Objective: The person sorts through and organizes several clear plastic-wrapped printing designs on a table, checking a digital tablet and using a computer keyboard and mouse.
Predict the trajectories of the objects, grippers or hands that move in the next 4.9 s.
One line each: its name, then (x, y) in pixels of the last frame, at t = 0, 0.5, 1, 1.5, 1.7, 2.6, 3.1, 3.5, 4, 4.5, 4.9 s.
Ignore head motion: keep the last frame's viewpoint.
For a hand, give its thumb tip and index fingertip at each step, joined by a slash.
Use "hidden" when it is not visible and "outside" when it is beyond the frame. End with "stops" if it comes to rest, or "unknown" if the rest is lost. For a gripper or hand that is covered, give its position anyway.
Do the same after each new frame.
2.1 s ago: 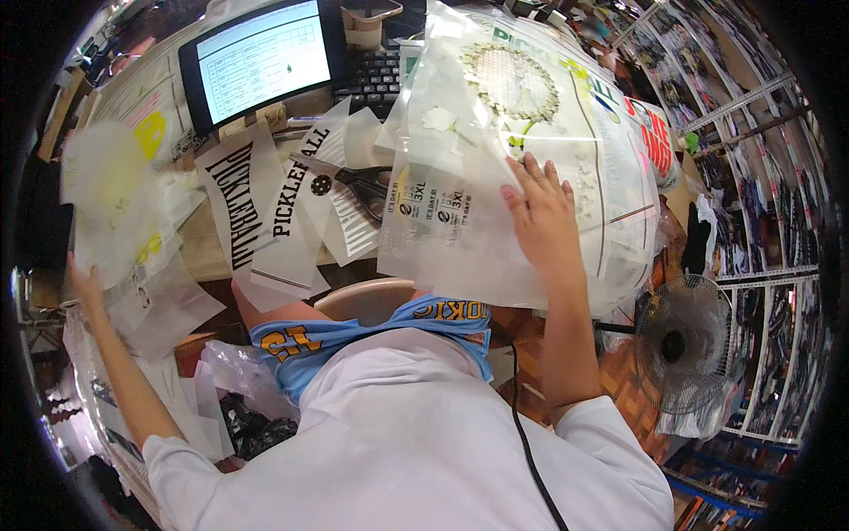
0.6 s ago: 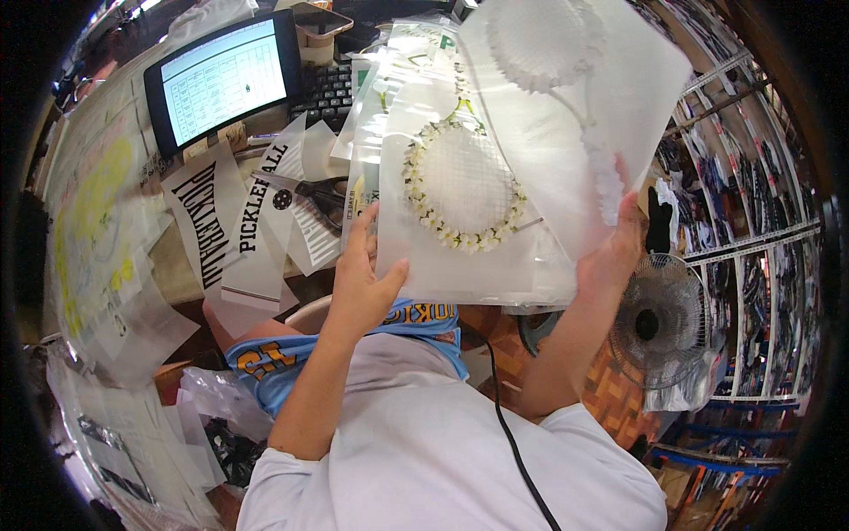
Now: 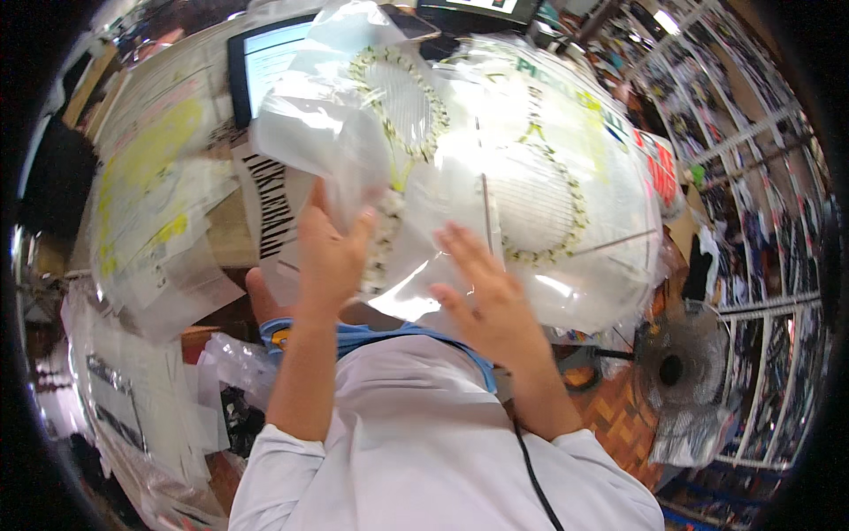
floral racket transfer sheet: (378, 139) (153, 165) (152, 171) hidden hidden hidden hidden hidden hidden hidden hidden
floral racket transfer sheet: (533, 186) (541, 179) (489, 144) (147, 163) (131, 198) hidden hidden (133, 219) hidden hidden hidden
translucent sheet with faint white print: hidden hidden hidden (552, 191) (544, 187) (143, 165) (151, 208) (151, 208) hidden hidden hidden
yellow dotted transfer sheet: hidden hidden (580, 143) (580, 143) (580, 143) (580, 143) (581, 141) (377, 166) (151, 196) (146, 163) (146, 163)
Pickleball Addicts Club transfer sheet: hidden hidden hidden hidden hidden hidden (540, 152) (540, 152) (540, 152) (540, 155) (410, 196)
left hand: (363, 203)/(345, 172) (121, 244)/(105, 244) (119, 235)/(117, 207) (90, 225)/(86, 182) (92, 240)/(89, 208) (110, 225)/(104, 218) (131, 238)/(109, 243) (299, 252)/(320, 202) (112, 239)/(111, 221) (116, 229)/(100, 221) (313, 230)/(302, 174)
right hand: (438, 287)/(449, 233) (506, 251)/(523, 210) (463, 250)/(480, 197) (542, 228)/(568, 193) (553, 229)/(571, 199) (518, 212)/(551, 178) (578, 208)/(581, 190) (369, 320)/(360, 267) (530, 205)/(552, 174) (568, 194)/(572, 175) (366, 317)/(367, 252)

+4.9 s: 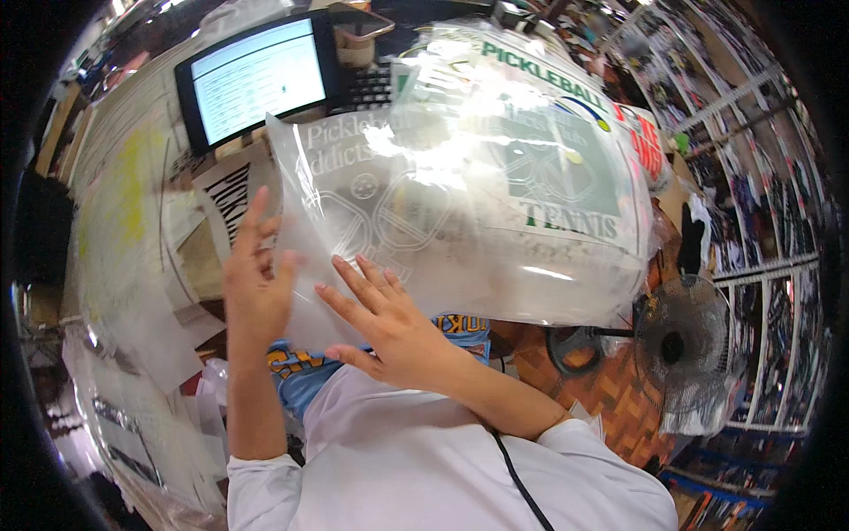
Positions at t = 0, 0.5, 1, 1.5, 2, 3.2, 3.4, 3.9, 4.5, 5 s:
Pickleball Addicts Club transfer sheet: (371, 212) (127, 226) (91, 225) (135, 214) (135, 214) hidden hidden hidden hidden hidden
Pickleball Addicts Club transfer sheet: (544, 157) (544, 157) (592, 121) (524, 158) (438, 199) (241, 169) (189, 213) (198, 270) (121, 226) (106, 259)
green TENNIS transfer sheet: (557, 173) (557, 173) (601, 126) (553, 172) (465, 195) (310, 195) (268, 214) (277, 256) (322, 265) (316, 273)
left hand: (280, 257)/(262, 199) (87, 280)/(79, 264) (70, 265)/(55, 241) (165, 250)/(151, 226) (400, 242)/(359, 176) (175, 222)/(139, 174) (104, 279)/(62, 240) (136, 316)/(103, 279) (88, 282)/(68, 275) (234, 302)/(185, 246)
right hand: (343, 340)/(336, 274) (519, 209)/(541, 177) (613, 193)/(606, 187) (517, 204)/(524, 178) (417, 286)/(425, 239) (382, 326)/(381, 301) (370, 308)/(339, 284) (363, 259)/(345, 251) (390, 271)/(380, 243) (376, 322)/(353, 286)

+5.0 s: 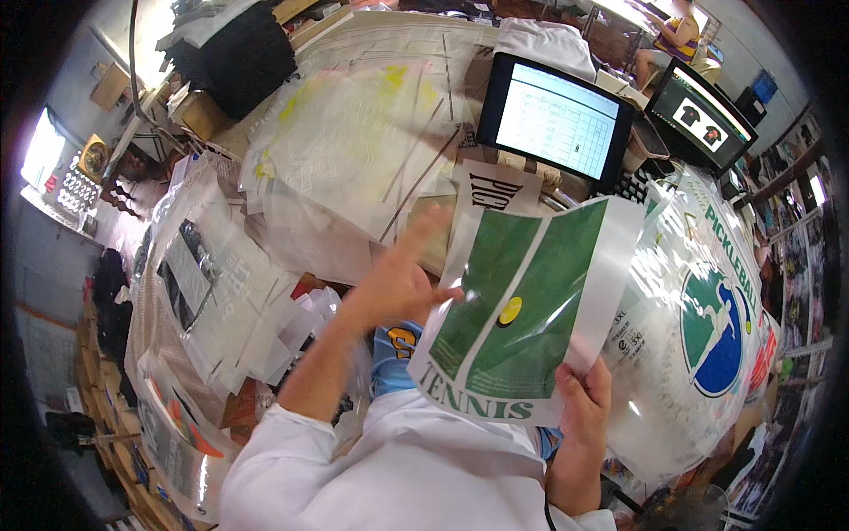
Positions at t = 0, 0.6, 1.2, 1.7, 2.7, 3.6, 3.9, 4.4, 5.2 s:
green TENNIS transfer sheet: (520, 308) (314, 119) (368, 148) stops
green and blue PICKLEBALL player transfer sheet: (712, 323) (712, 323) (712, 323) (710, 326) (769, 337) (761, 365) (714, 317) (385, 78) (377, 113)
floral racket transfer sheet: hidden hidden hidden hidden (695, 347) (695, 347) (695, 347) (695, 347) (713, 301)
left hand: (447, 282)/(426, 203) (293, 110)/(273, 75) (407, 160)/(405, 133) (633, 384)/(642, 335) (623, 376)/(630, 325) (653, 389)/(664, 359) (647, 328)/(670, 280) (274, 96)/(280, 82) (444, 156)/(469, 139)
right hand: (558, 379)/(562, 343) (675, 372)/(689, 349) (657, 385)/(692, 367) (634, 388)/(664, 363) (759, 455)/(766, 441) (753, 452)/(759, 434) (612, 404)/(637, 366) (696, 414)/(715, 417) (668, 352)/(694, 329)

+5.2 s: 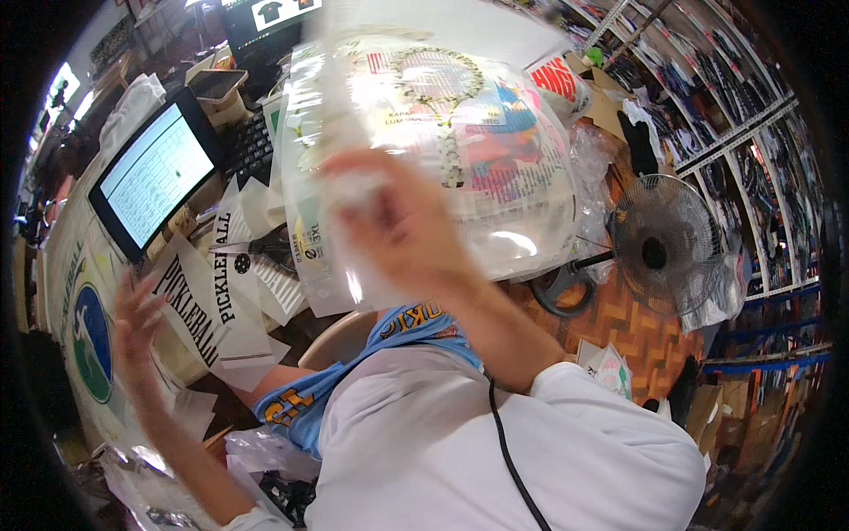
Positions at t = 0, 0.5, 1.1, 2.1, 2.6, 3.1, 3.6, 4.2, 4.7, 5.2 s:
floral racket transfer sheet: (352, 119) (147, 320) (124, 401) (85, 411) hidden hidden hidden hidden hidden hidden
small floral racket transfer sheet: (442, 104) (442, 104) (442, 104) (282, 161) (93, 342) (99, 347) (99, 347) (99, 347) (99, 347) hidden
multicolour striped print transfer sheet: (494, 146) (494, 146) (494, 146) (494, 146) (494, 146) (473, 67) (430, 108) (426, 112) (366, 131) (77, 341)
multicolour pop-art transfer sheet: hidden hidden hidden hidden hidden (402, 132) (402, 132) (416, 125) (371, 141) (75, 360)
left hand: (111, 325)/(117, 283) (100, 299)/(104, 266) (92, 392)/(79, 403) (196, 282)/(174, 227) (85, 399)/(79, 396) (130, 354)/(112, 334) (416, 269)/(374, 218) (450, 223)/(411, 180) (314, 141)/(325, 84) (95, 413)/(83, 387)
right hand: (350, 219)/(338, 174) (291, 364)/(245, 298) (404, 180)/(402, 148) (257, 336)/(216, 297) (410, 189)/(420, 142) (543, 89)/(538, 79) (449, 154)/(456, 132) (471, 218)/(454, 172) (394, 242)/(380, 196) (466, 220)/(487, 170)

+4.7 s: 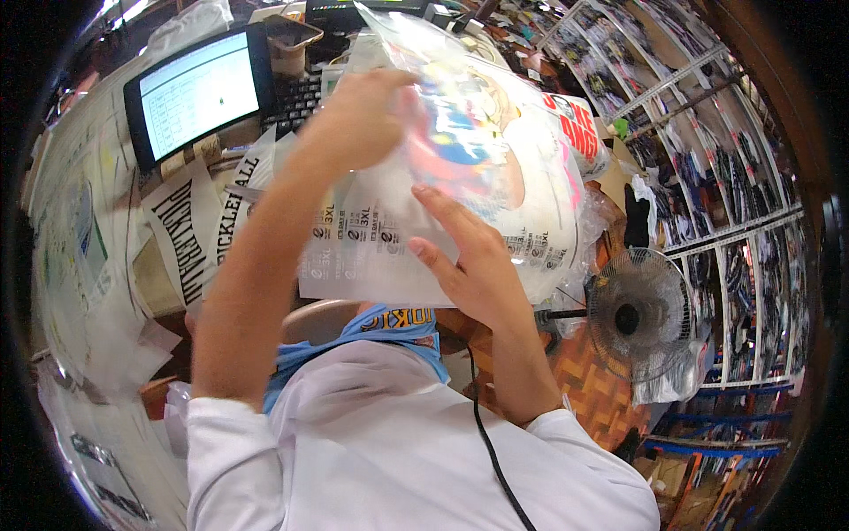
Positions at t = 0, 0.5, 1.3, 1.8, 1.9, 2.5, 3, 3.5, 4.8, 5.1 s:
multicolour striped print transfer sheet: (448, 133) (58, 226) (67, 241) (67, 241) (67, 241) hidden hidden hidden hidden hidden
multicolour pop-art transfer sheet: (444, 143) (49, 244) (65, 253) (65, 253) (65, 253) hidden hidden hidden hidden hidden
white flower vine transfer sheet with size labels: (385, 166) (385, 166) (385, 166) (417, 169) (418, 158) (131, 234) (75, 266) (84, 253) (96, 290) (96, 290)
left hand: (389, 122)/(414, 78) (49, 305)/(47, 275) (102, 246)/(93, 210) (352, 204)/(345, 171) (352, 195)/(354, 165) unknown
right hand: (429, 237)/(431, 193) (484, 242)/(515, 204) (422, 215)/(419, 186) (546, 257)/(552, 239) (535, 264)/(543, 245) (506, 259)/(520, 235) (524, 222)/(549, 196) (513, 245)/(539, 221) (520, 290)/(526, 269) (535, 270)/(510, 251)

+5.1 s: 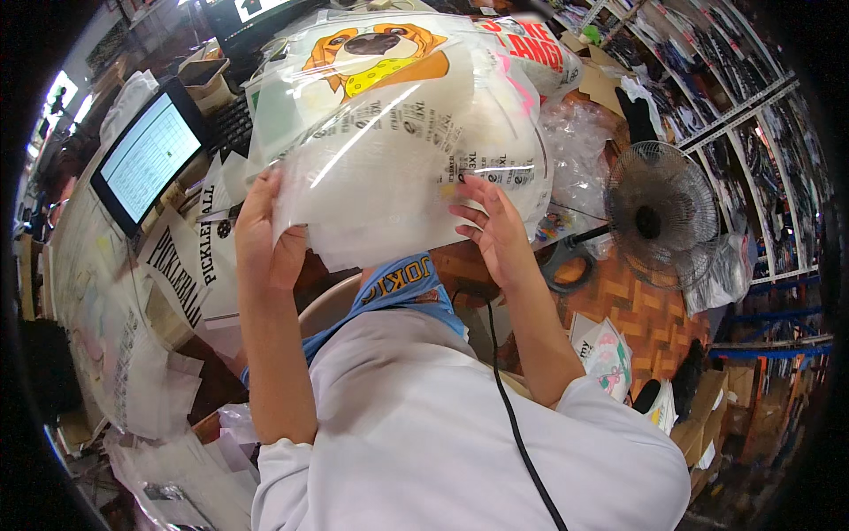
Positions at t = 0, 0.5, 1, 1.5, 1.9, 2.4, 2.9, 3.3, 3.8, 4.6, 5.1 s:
dog with ball transfer sheet: (378, 93) (386, 101) (384, 67) (395, 108) (339, 98) (418, 106) (418, 106) (343, 103) (366, 109) (393, 108) (458, 96)
clear transfer sheet with size labels: hidden (409, 189) (409, 189) (465, 158) (450, 154) (526, 125) (426, 94) (315, 122) (341, 130) hidden hidden
yellow striped bee transfer sheet: hidden hidden hidden hidden hidden hidden (518, 131) (453, 119) (447, 113) hidden hidden
left hand: (273, 178)/(284, 161) (277, 172)/(270, 151) (347, 132)/(346, 89) (319, 170)/(331, 161) (261, 195)/(270, 167) (435, 227)/(432, 191) (418, 235)/(421, 220) (304, 211)/(293, 185) (346, 218)/(339, 190) (334, 223)/(281, 198) (482, 276)/(493, 181)
right hand: (492, 186)/(468, 178) (507, 102)/(487, 96) (497, 64)/(459, 63) (508, 203)/(516, 190) (516, 214)/(530, 207) (474, 144)/(483, 163) (404, 175)/(422, 187) (511, 165)/(533, 154) (504, 117)/(515, 105) (552, 164)/(521, 164) (609, 162)/(547, 146)

